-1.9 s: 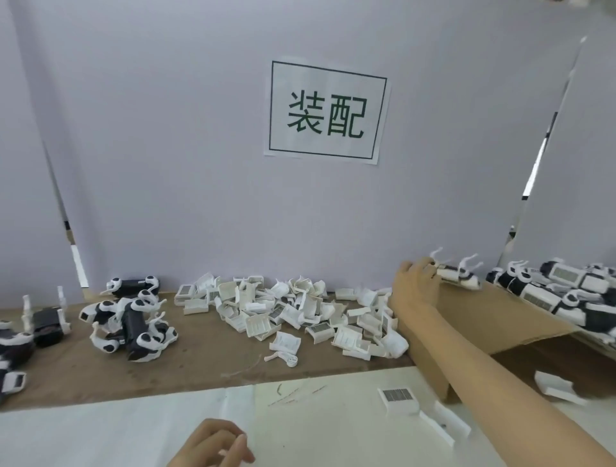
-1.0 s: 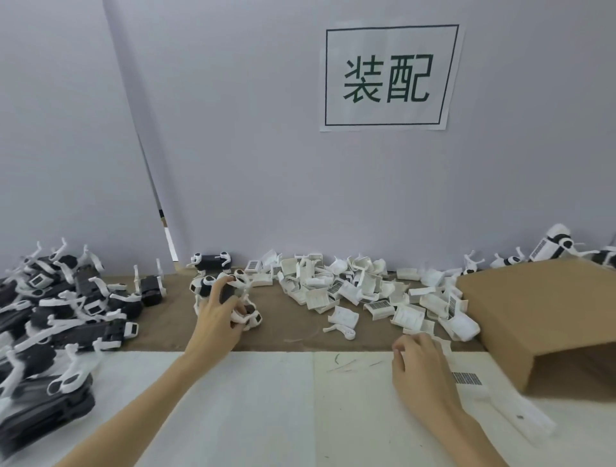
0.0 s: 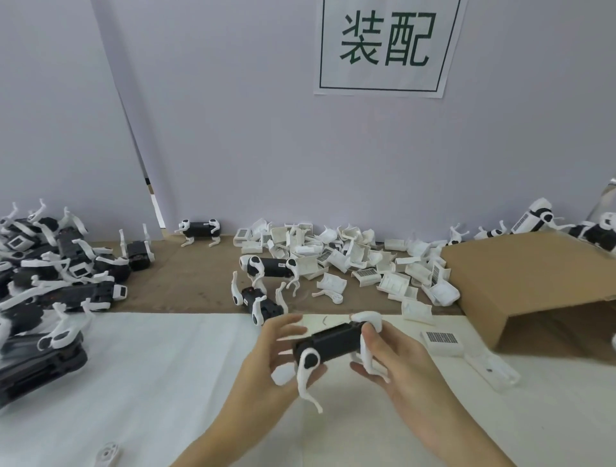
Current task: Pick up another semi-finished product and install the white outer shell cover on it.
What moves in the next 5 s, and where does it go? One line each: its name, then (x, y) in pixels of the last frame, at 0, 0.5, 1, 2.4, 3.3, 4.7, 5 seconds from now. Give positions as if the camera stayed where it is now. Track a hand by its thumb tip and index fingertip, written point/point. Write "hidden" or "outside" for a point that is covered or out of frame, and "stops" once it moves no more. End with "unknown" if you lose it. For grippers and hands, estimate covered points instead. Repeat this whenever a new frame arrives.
black and white robot dog: (330, 344) (329, 346) (331, 358) (320, 357) (320, 369) (320, 355) (314, 354)
left hand: (325, 371)/(307, 320) (305, 350)/(318, 346) (331, 393)/(337, 342) (292, 331)/(300, 322) (329, 369)/(321, 342) (310, 348)/(324, 332) (312, 363)/(302, 320)
right hand: (360, 324)/(347, 332) (356, 331)/(346, 336) (363, 322)/(338, 349) (331, 357)/(331, 345) (328, 379)/(311, 350) (344, 364)/(332, 329) (333, 379)/(344, 343)

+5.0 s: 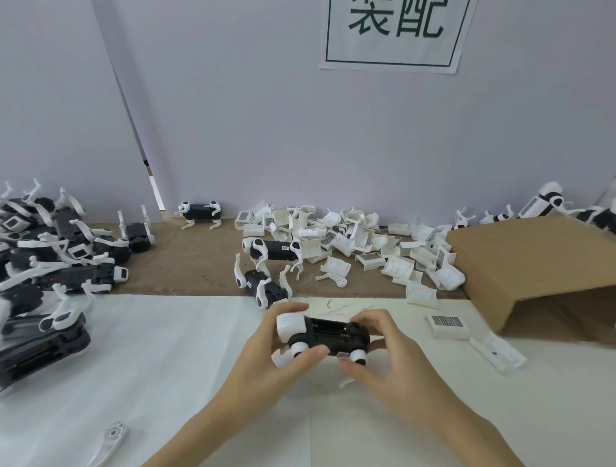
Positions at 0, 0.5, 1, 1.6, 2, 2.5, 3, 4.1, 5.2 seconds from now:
black and white robot dog: (327, 336) (324, 335) (324, 335) (326, 342) (329, 344) (337, 356) (327, 356) (333, 356) (340, 352)
white shell cover with grille: (336, 267) (332, 266) (347, 266) (334, 343) (335, 341) (343, 357) (329, 361) (338, 349) (349, 340)
left hand: (320, 346)/(309, 303) (315, 349)/(308, 321) (319, 350)/(309, 316) (323, 364)/(313, 318) (324, 375)/(318, 312) (318, 375)/(319, 313) (321, 350)/(323, 318) (334, 367)/(326, 323) (338, 348)/(342, 321)
right hand: (341, 361)/(351, 326) (332, 270)/(328, 253) (348, 271)/(353, 254) (344, 325)/(333, 325) (341, 325)/(333, 325) (343, 339)/(333, 338) (332, 360)/(329, 333) (365, 323)/(338, 329) (352, 358)/(333, 317)

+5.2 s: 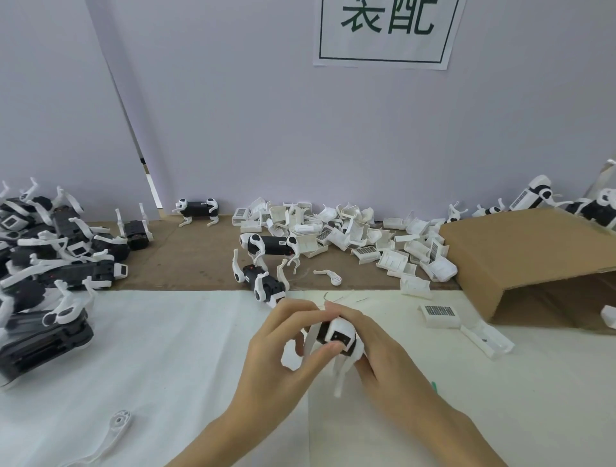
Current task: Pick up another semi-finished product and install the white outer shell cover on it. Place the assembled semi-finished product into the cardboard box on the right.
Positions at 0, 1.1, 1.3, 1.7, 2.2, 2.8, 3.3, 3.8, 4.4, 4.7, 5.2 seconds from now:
black and white robot dog: (335, 340) (319, 319) (375, 253) hidden hidden hidden hidden hidden hidden hidden hidden
black and white robot dog: (261, 282) (261, 282) (261, 282) (261, 282) (261, 282) (375, 289) (285, 315) (242, 315) (293, 300) (318, 311) (323, 318)
black and white robot dog: (270, 246) (270, 246) (270, 246) (270, 246) (274, 240) (374, 238) (284, 254) (350, 253) (341, 264) stops
white shell cover with grille: (344, 327) (320, 313) hidden hidden hidden hidden hidden hidden hidden hidden hidden
left hand: (333, 335)/(337, 309) (284, 309)/(300, 314) (274, 304)/(289, 293) (275, 305)/(298, 321) (273, 302)/(296, 326) (308, 323)/(314, 315) (279, 308)/(269, 286) (250, 291)/(263, 300) (280, 305)/(287, 290) (293, 308)/(290, 307) (296, 307)/(286, 282)
right hand: (347, 347)/(329, 308) (336, 342)/(332, 313) (404, 250)/(389, 261) (342, 222)/(342, 219) (300, 241)/(299, 237) (399, 242)/(405, 233) (316, 260)/(324, 244) (370, 259)/(376, 253) (310, 327)/(320, 294) (343, 311)/(345, 290) (361, 293)/(346, 305)

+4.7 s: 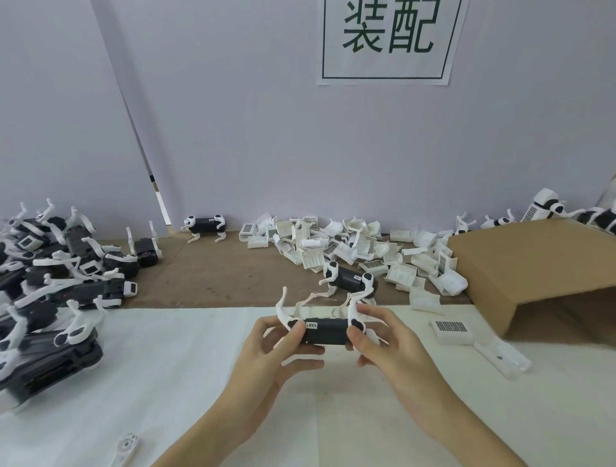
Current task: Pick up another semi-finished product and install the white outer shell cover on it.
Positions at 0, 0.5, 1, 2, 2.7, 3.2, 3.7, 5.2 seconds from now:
black and white robot dog: (325, 330) (331, 338) (335, 328) (328, 341) (316, 348) (328, 337) (325, 335) (318, 341)
left hand: (301, 326)/(298, 324) (303, 326)/(293, 299) (327, 360)/(310, 313) (324, 339)/(331, 314) (317, 322)/(324, 315) (302, 312)/(314, 312) (317, 329)/(306, 313) (307, 347)/(296, 323)
right hand: (352, 329)/(353, 307) (369, 311)/(354, 323) (376, 305)/(370, 329) (317, 363)/(341, 316) (297, 400)/(316, 324) (350, 331)/(341, 319) (353, 328)/(342, 323) (394, 300)/(391, 280)

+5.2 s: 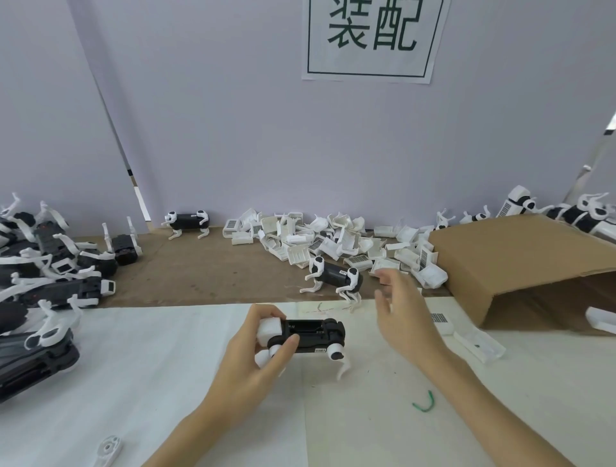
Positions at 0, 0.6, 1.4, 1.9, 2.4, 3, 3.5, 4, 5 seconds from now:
black and white robot dog: (306, 335) (306, 335) (309, 345) (322, 353) (317, 356) (312, 347) (306, 345) (320, 345) (312, 333)
white shell cover with grille: hidden (388, 298) (316, 336) (324, 357) (318, 360) (314, 337) (307, 334) (332, 339) (317, 330)
left hand: (295, 341)/(284, 318) (299, 341)/(287, 321) (310, 360)/(298, 316) (320, 373)/(309, 318) (306, 355)/(311, 331) (310, 356)/(304, 323) (306, 350)/(301, 323) (328, 359)/(311, 310) (297, 330)/(297, 315)
right hand: (379, 294)/(376, 274) (374, 307)/(392, 286) (315, 345)/(303, 320) (324, 375)/(325, 339) (317, 364)/(318, 342) (339, 318)/(323, 321) (315, 357)/(317, 326) (326, 366)/(320, 322) (319, 350)/(314, 317)

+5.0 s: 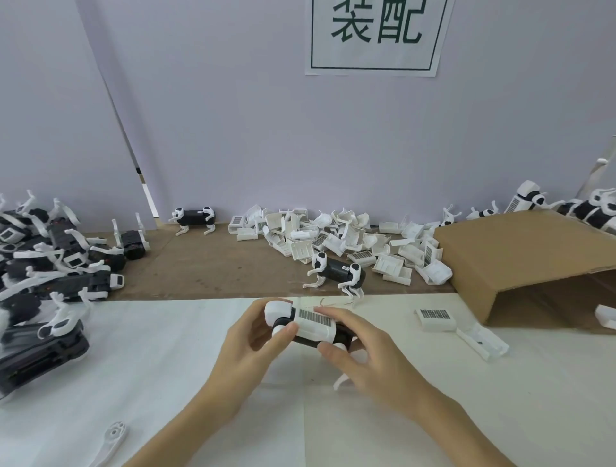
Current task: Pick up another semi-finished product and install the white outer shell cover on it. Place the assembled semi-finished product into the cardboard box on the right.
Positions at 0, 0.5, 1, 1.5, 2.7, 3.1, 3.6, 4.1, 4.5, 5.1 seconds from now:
black and white robot dog: (310, 326) (467, 160) (451, 210) stops
black and white robot dog: (338, 272) (338, 272) (331, 269) (311, 301) (339, 340) (326, 332) (323, 321) (314, 327) (326, 326) (321, 317)
left hand: (295, 323)/(297, 309) (261, 303)/(286, 315) (275, 313)/(295, 332) (269, 306)/(278, 293) (328, 363)/(327, 313) (309, 329)/(298, 288) (311, 326)/(307, 297) (315, 342)/(296, 316) (315, 333)/(318, 301) (309, 334)/(299, 320)
right hand: (318, 344)/(314, 311) (484, 192)/(431, 198) (344, 280)/(353, 273) (343, 316)/(343, 296) (358, 308)/(341, 340) (359, 316)/(338, 317) (337, 330)/(353, 289) (329, 352)/(333, 334) (337, 342)/(331, 367) (339, 332)/(340, 311)

